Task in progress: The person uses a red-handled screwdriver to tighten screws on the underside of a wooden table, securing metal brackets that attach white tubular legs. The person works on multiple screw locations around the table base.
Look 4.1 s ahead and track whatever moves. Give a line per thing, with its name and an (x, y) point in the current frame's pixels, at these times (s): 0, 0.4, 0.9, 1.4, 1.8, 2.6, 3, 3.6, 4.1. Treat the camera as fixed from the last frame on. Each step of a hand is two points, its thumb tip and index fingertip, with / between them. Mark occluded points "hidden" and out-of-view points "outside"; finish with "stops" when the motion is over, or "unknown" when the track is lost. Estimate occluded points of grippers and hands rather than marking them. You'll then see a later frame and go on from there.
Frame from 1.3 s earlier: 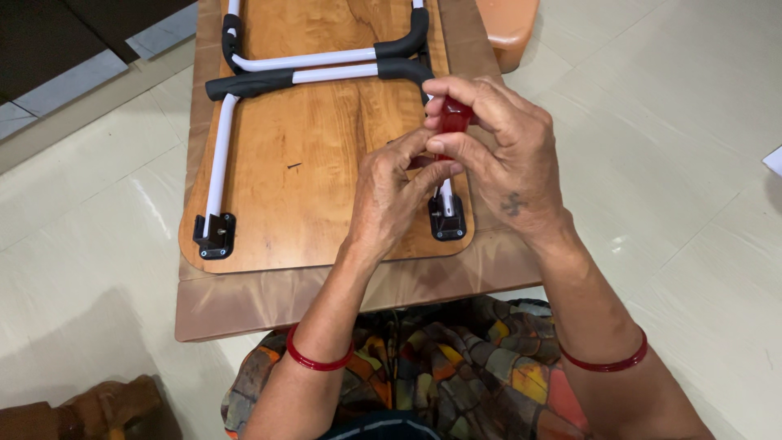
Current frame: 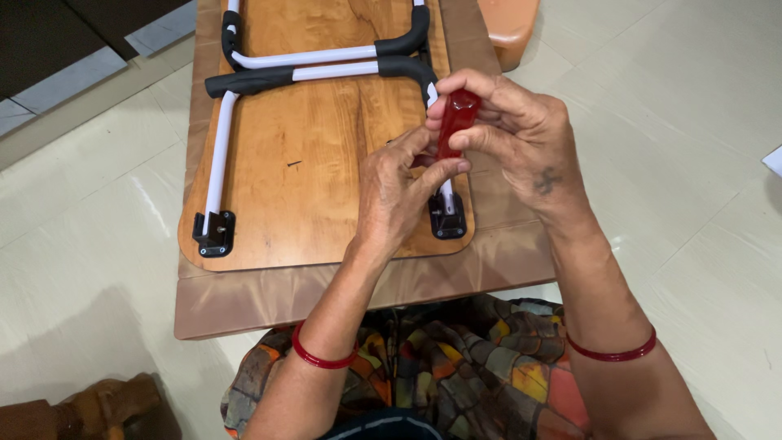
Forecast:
red-handled screwdriver: (453, 137) (449, 133) (447, 133) (489, 130) (489, 128) (488, 127) (494, 127) (479, 130) (483, 128)
left hand: (467, 166)/(450, 133) (455, 164)/(452, 142) (454, 160)/(449, 131) (475, 171)/(474, 131) (470, 171)/(471, 134) (472, 170)/(473, 131) (471, 174)/(471, 135) (485, 164)/(479, 134) (475, 160)/(473, 131)
right hand: (453, 132)/(445, 84) (443, 130)/(444, 83) (442, 135)/(436, 88) (488, 124)/(490, 77) (492, 118)/(496, 75) (487, 116)/(493, 75) (474, 126)/(512, 51) (471, 127)/(483, 77) (480, 121)/(490, 76)

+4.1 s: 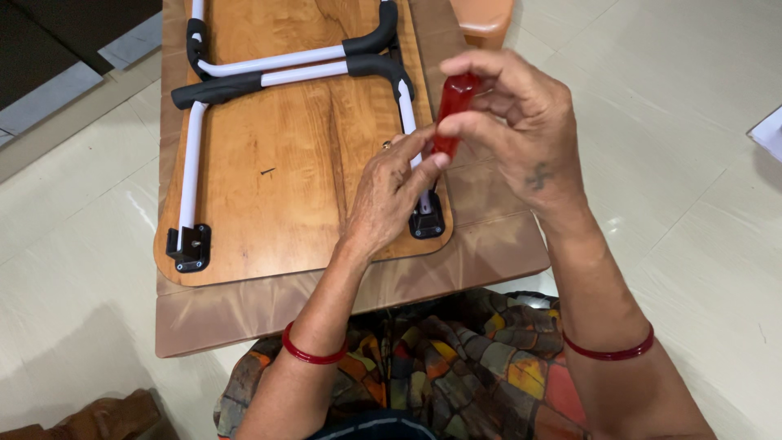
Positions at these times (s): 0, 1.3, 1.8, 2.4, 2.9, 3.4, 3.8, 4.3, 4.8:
red-handled screwdriver: (448, 126) (445, 128) (455, 131) (452, 129) (448, 128) (446, 129) (439, 131) (443, 124) (484, 114)
left hand: (445, 159)/(442, 129) (453, 169)/(443, 139) (460, 172)/(449, 137) (460, 170)/(446, 129) (453, 162)/(446, 122) (451, 165)/(449, 129) (455, 168)/(440, 132) (450, 166)/(443, 138) (428, 144)/(432, 132)
right hand: (441, 120)/(448, 73) (420, 127)/(442, 89) (431, 127)/(444, 81) (435, 132)/(453, 93) (441, 128)/(443, 72) (446, 136)/(444, 74) (434, 135)/(429, 80) (423, 150)/(428, 79) (471, 120)/(491, 45)

